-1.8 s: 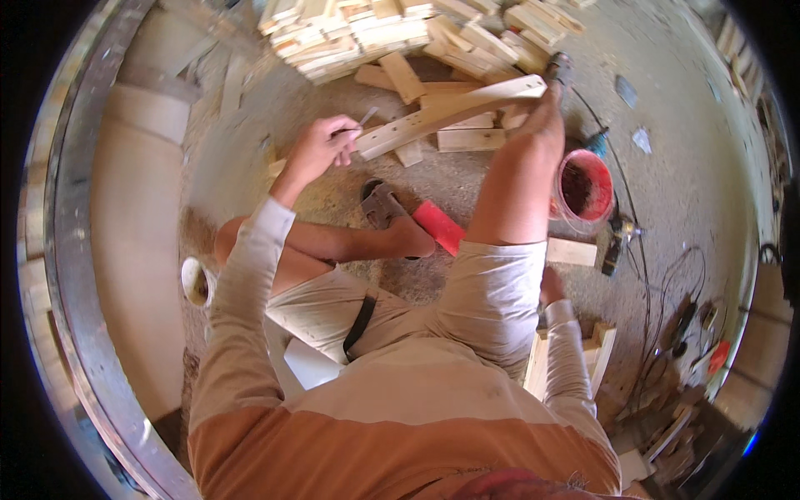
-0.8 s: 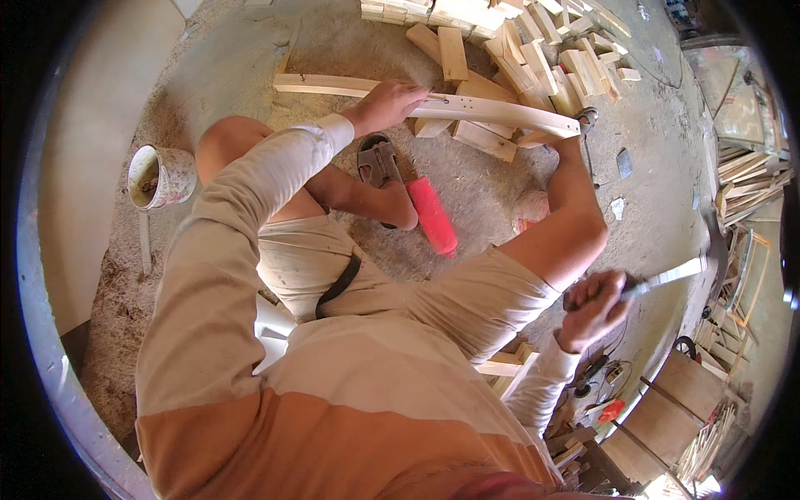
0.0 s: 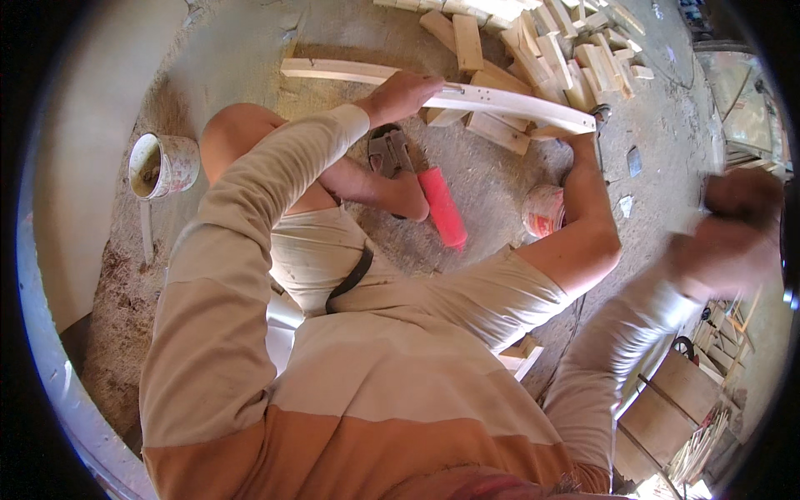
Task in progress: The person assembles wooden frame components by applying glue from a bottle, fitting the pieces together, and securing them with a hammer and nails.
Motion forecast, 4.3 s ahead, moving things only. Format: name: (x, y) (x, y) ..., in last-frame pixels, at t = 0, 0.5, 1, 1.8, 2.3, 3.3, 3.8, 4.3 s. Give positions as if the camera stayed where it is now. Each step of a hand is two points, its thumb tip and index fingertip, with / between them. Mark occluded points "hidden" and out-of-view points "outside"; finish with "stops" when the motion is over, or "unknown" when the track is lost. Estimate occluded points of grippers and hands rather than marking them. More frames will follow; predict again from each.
claw hammer: (606, 167) (561, 110) (618, 171) (651, 215) (623, 175) (568, 111) (504, 110) hidden
wooden rail with two cross blocks: (494, 100) (494, 100) (506, 97) (417, 77) (364, 71) (366, 79) (371, 71) (371, 72)
thin metal nail punch: (451, 87) (475, 71) (502, 54) hidden hidden hidden hidden (456, 85)
left hand: (434, 93)/(435, 89) (434, 97)/(441, 91) (497, 74)/(503, 68) (422, 93)/(426, 67) (373, 81)/(374, 62) (427, 86)/(434, 80) (425, 87)/(440, 80) (425, 87)/(440, 82)
right hand: (732, 191)/(719, 172) (526, 171)/(540, 160) (569, 200)/(568, 203) (592, 216)/(588, 221) (566, 200)/(565, 206) (525, 160)/(529, 167) (494, 155)/(505, 162) (768, 225)/(766, 182)

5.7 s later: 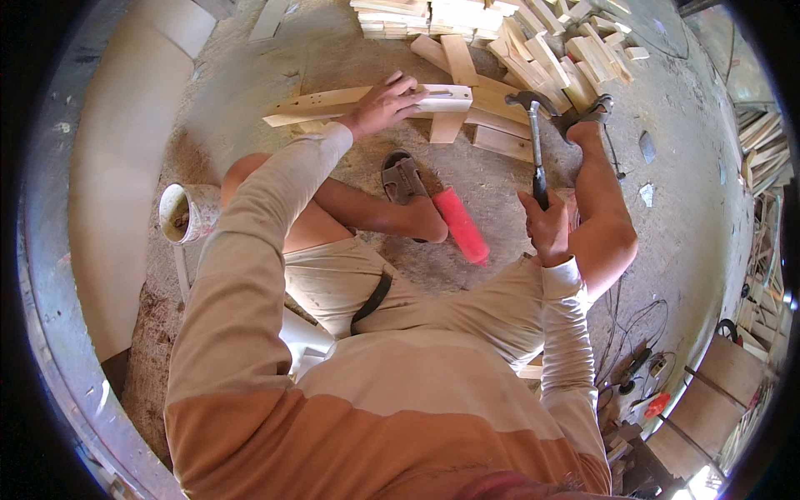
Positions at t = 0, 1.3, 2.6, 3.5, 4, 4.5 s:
claw hammer: (536, 147) hidden (585, 335) (606, 346) (618, 353) (718, 228)
wooden rail with two cross blocks: (365, 100) (365, 110) (370, 109) (382, 111) (464, 71) (555, 116)
thin metal nail punch: (438, 92) (455, 103) (456, 104) hidden hidden hidden
left hand: (420, 108)/(428, 95) (435, 106)/(442, 102) (428, 114)/(452, 101) (438, 137)/(439, 107) (459, 77)/(453, 32) (552, 124)/(542, 93)

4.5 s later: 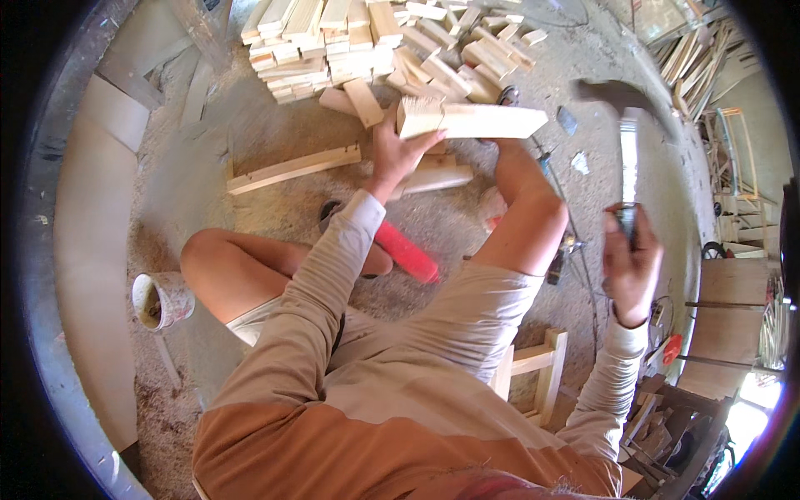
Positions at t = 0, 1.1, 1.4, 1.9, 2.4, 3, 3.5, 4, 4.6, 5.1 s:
claw hammer: (628, 156) (531, 183) (569, 160) (541, 170) hidden hidden hidden hidden hidden hidden
wooden rail with two cross blocks: (444, 125) (471, 158) (465, 158) (456, 147) (378, 133) (363, 147) (376, 182) (404, 179) stops
left hand: (442, 133)/(427, 109) (474, 168)/(458, 150) (470, 167)/(457, 148) (461, 158)/(448, 132) (375, 107)/(369, 98) (233, 146)/(280, 100) (278, 160)/(289, 154) (329, 166)/(341, 168) (373, 191)/(357, 149) (346, 172)/(320, 149)
right hand: (611, 220)/(610, 219) (551, 231)/(557, 225) (553, 218)/(555, 220) (549, 221)/(553, 220) (515, 334)/(514, 334) (503, 176)/(531, 152) (424, 157)/(449, 141) (466, 157)/(496, 151) (462, 159)/(492, 145) (395, 253)/(402, 235)

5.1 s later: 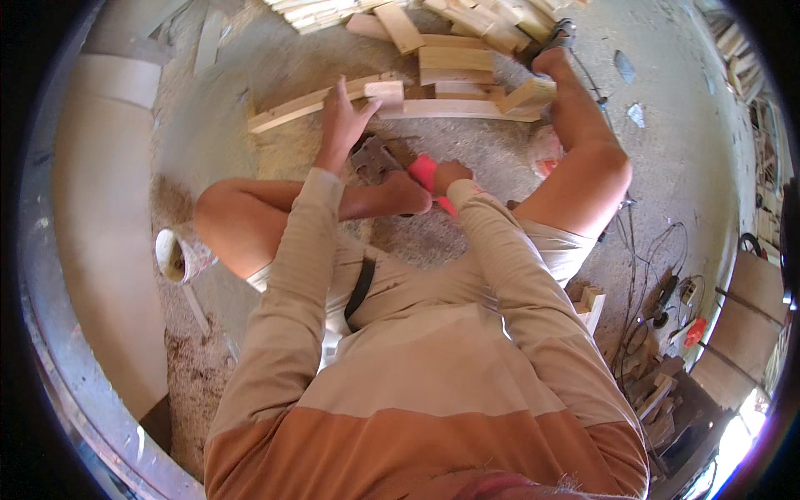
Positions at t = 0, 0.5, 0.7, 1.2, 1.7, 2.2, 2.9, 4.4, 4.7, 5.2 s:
red glue bottle: (435, 182) (442, 158) (390, 81) (245, 40) (326, 33) (336, 36) (383, 29) (600, 54) (606, 55) (589, 44)
left hand: (377, 101)/(345, 77) (382, 110)/(366, 90) (392, 114)/(377, 91) (411, 105)/(391, 88) (411, 111)/(390, 85) (410, 111)/(391, 86) (410, 111)/(390, 85) stops
right hand: (434, 189)/(442, 169) (446, 163)/(457, 145) (486, 83)/(493, 51) (453, 9)/outside (393, 38)/(411, 14) (384, 45)/(401, 21) (414, 42)/(432, 22) (583, 55)/(602, 53) (589, 56)/(611, 53) (573, 50)/(596, 44)

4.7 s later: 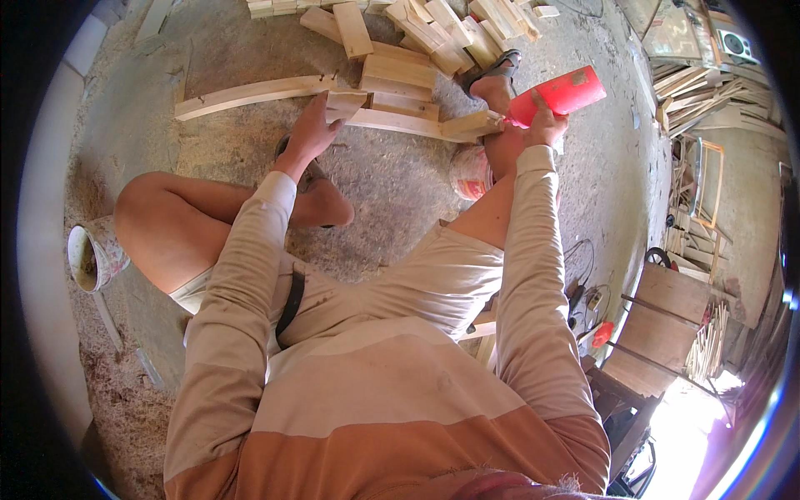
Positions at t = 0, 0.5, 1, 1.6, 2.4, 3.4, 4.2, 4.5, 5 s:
red glue bottle: (555, 97) (543, 86) (647, 195) (477, 278) hidden (506, 285) stops
wooden rail with two cross blocks: (400, 122) (399, 123) (398, 123) (398, 123) (398, 123) (379, 122) (368, 122) stops
wooden plank with protruding nails: (256, 91) (256, 91) (261, 91) (244, 75) outside (548, 55) (421, 74) (408, 88) (403, 87)
left hand: (342, 120)/(330, 95) (340, 119)/(331, 94) (299, 108)/(291, 81) (244, 82)/(242, 75) outside (317, 93)/(317, 88) (295, 101)/(281, 97) (291, 101)/(282, 94) (290, 95)/(282, 89)
right hand: (533, 92)/(554, 92) (520, 85)/(543, 83) (652, 193)/(638, 181) (487, 272)/(490, 279) outside (561, 89)/(563, 71) (438, 99)/(446, 64) (419, 104)/(425, 75) (413, 107)/(420, 78)

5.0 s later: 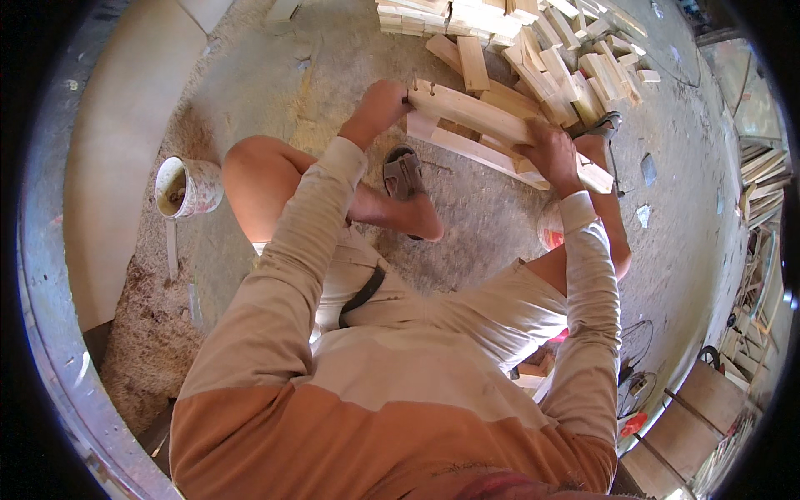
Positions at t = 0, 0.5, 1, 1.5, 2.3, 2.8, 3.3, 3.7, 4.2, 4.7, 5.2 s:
claw hammer: hidden hidden hidden hidden hidden hidden hidden hidden (555, 95) (476, 60) (513, 58)
wooden rail with two cross blocks: (475, 151) (474, 151) (476, 151) (474, 152) (472, 150) (489, 158) (472, 147) (471, 154) (461, 150) stops
left hand: (411, 109)/(404, 102) (408, 109)/(406, 104) (410, 108)/(405, 105) (407, 105)/(406, 100) (415, 113)/(424, 89) (404, 103)/(405, 92) (414, 104)/(412, 88) (421, 111)/(417, 93) (424, 114)/(420, 94) (425, 115)/(421, 97) (422, 112)/(423, 91)
right hand: (518, 148)/(528, 122) (516, 149)/(525, 123) (517, 148)/(526, 121) (516, 148)/(525, 119) (509, 147)/(519, 118) (597, 184)/(615, 169) (499, 334)/(507, 331) (598, 361)/(600, 364) (538, 159)/(545, 168) (480, 120)/(503, 131) (502, 122)/(518, 125)

